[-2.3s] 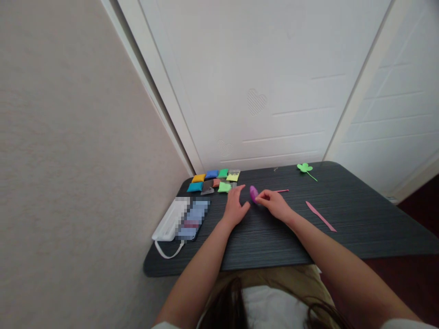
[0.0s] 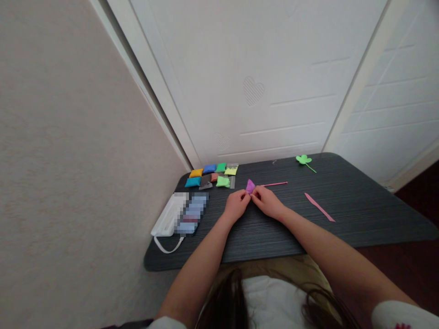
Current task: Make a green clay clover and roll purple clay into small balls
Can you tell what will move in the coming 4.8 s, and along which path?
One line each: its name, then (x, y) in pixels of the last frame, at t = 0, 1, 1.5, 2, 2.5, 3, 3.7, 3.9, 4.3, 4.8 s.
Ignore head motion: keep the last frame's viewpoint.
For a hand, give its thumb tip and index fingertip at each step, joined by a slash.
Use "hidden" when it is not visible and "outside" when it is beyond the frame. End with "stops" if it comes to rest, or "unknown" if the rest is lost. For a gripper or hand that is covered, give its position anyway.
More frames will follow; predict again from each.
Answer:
small bag of purple clay: (250, 187) (250, 186) (250, 186) (251, 189) (249, 196) (250, 196) (247, 195) stops
left hand: (249, 195)/(248, 202) (248, 195)/(247, 188) (246, 193)/(249, 187) (251, 199)/(250, 183) (258, 206)/(253, 187) (260, 205)/(255, 190) (254, 201)/(250, 189) (254, 200)/(250, 189) stops

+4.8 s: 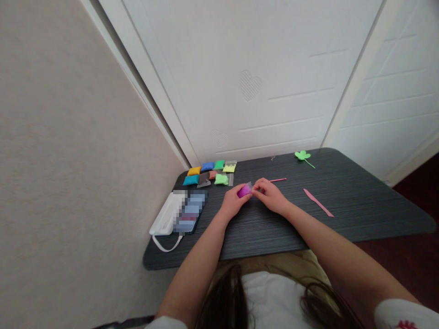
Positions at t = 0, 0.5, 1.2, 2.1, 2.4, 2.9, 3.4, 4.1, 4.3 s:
left hand: (251, 195)/(247, 185) (247, 193)/(244, 181) (241, 189)/(243, 189) (242, 186)/(244, 182) (245, 192)/(249, 183) (242, 197)/(244, 185) (242, 195)/(245, 184) (244, 193)/(245, 192) (243, 190)/(243, 193)
right hand: (254, 192)/(253, 193) (254, 192)/(248, 190) (256, 190)/(251, 188) (243, 200)/(245, 187) (245, 202)/(246, 195) (243, 205)/(247, 203) stops

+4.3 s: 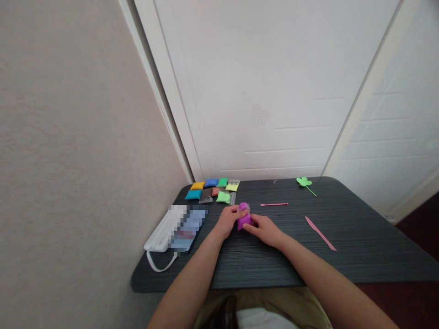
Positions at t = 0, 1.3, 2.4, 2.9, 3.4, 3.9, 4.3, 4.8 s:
lump of purple clay: hidden hidden hidden hidden hidden (252, 220) (260, 211) (280, 193)
left hand: (247, 211)/(246, 215) (248, 214)/(250, 213) (245, 216)/(245, 210) (247, 216)/(245, 215) (244, 216)/(244, 214) (247, 221)/(246, 221) (244, 218)/(244, 216) (241, 215)/(241, 212)
right hand: (245, 226)/(249, 226) (246, 226)/(243, 223) (249, 217)/(249, 211) (250, 215)/(251, 210) (251, 218)/(248, 211) (251, 227)/(249, 219) (258, 215)/(258, 211) (284, 194)/(280, 189)

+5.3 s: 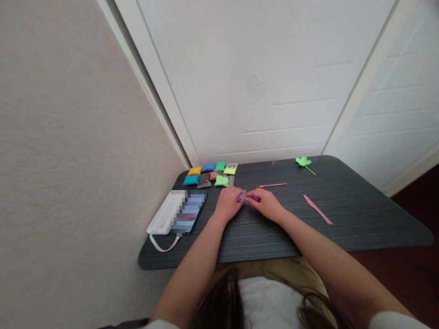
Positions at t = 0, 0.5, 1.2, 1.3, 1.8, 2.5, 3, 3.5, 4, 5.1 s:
small bag of purple clay: (241, 196) (242, 198) (224, 187) stops
lump of purple clay: (256, 198) (255, 199) (266, 190) (257, 194) (257, 196) (260, 187) (259, 182) (272, 189) (275, 191) (257, 197)
left hand: (243, 199)/(243, 197) (243, 198)/(244, 195) (231, 188)/(228, 185) (231, 188)/(229, 186) (231, 187)/(229, 186) (232, 187)/(230, 186) (232, 187)/(230, 186) (232, 187)/(230, 187) (233, 187)/(230, 187) (233, 189)/(228, 182)
right hand: (248, 200)/(246, 199) (247, 201)/(244, 202) (266, 183)/(263, 186) (256, 192)/(254, 193) (260, 191)/(259, 198) (259, 190)/(257, 185) (263, 182)/(259, 180) (267, 178)/(270, 188) (271, 176)/(274, 189) (253, 197)/(253, 199)

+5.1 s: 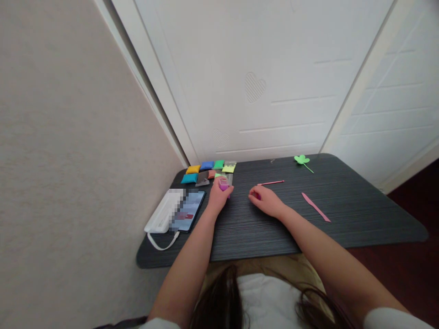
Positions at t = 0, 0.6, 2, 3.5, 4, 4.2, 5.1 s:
small bag of purple clay: (224, 185) (239, 190) (241, 194) (241, 202) (250, 203) (250, 201) (242, 197)
left hand: (232, 188)/(227, 180) (246, 194)/(244, 186) (249, 200)/(249, 191) (243, 192)/(245, 187) (246, 197)/(247, 195) (244, 196)/(245, 194) (242, 192)/(244, 192)
right hand: (251, 195)/(252, 197) (252, 191)/(249, 183) (249, 196)/(243, 193) (252, 193)/(250, 194) (252, 193)/(248, 189) (252, 192)/(249, 186) (250, 193)/(248, 194)

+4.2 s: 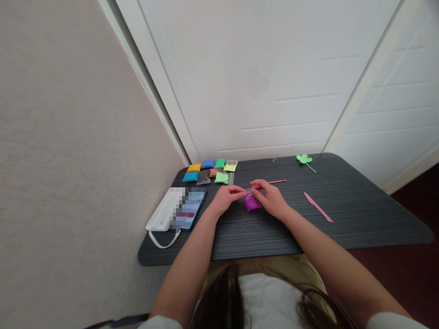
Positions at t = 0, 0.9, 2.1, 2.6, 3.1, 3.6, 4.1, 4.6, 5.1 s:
small bag of purple clay: (252, 200) (244, 197) (246, 197) (241, 193) (243, 196) (244, 200) (245, 195) stops
left hand: (246, 195)/(247, 193) (244, 191)/(245, 191) (246, 192)/(246, 192) (240, 188)/(240, 186) (244, 191)/(244, 192) (245, 192)/(246, 192) (242, 190)/(242, 188) (240, 188)/(239, 188) (245, 194)/(245, 187)
right hand: (254, 191)/(250, 185) (252, 192)/(250, 193) (249, 192)/(248, 194) (252, 190)/(249, 189) (251, 192)/(249, 192) (250, 193)/(247, 193) (252, 189)/(251, 192) (253, 189)/(251, 191) (255, 187)/(252, 185)

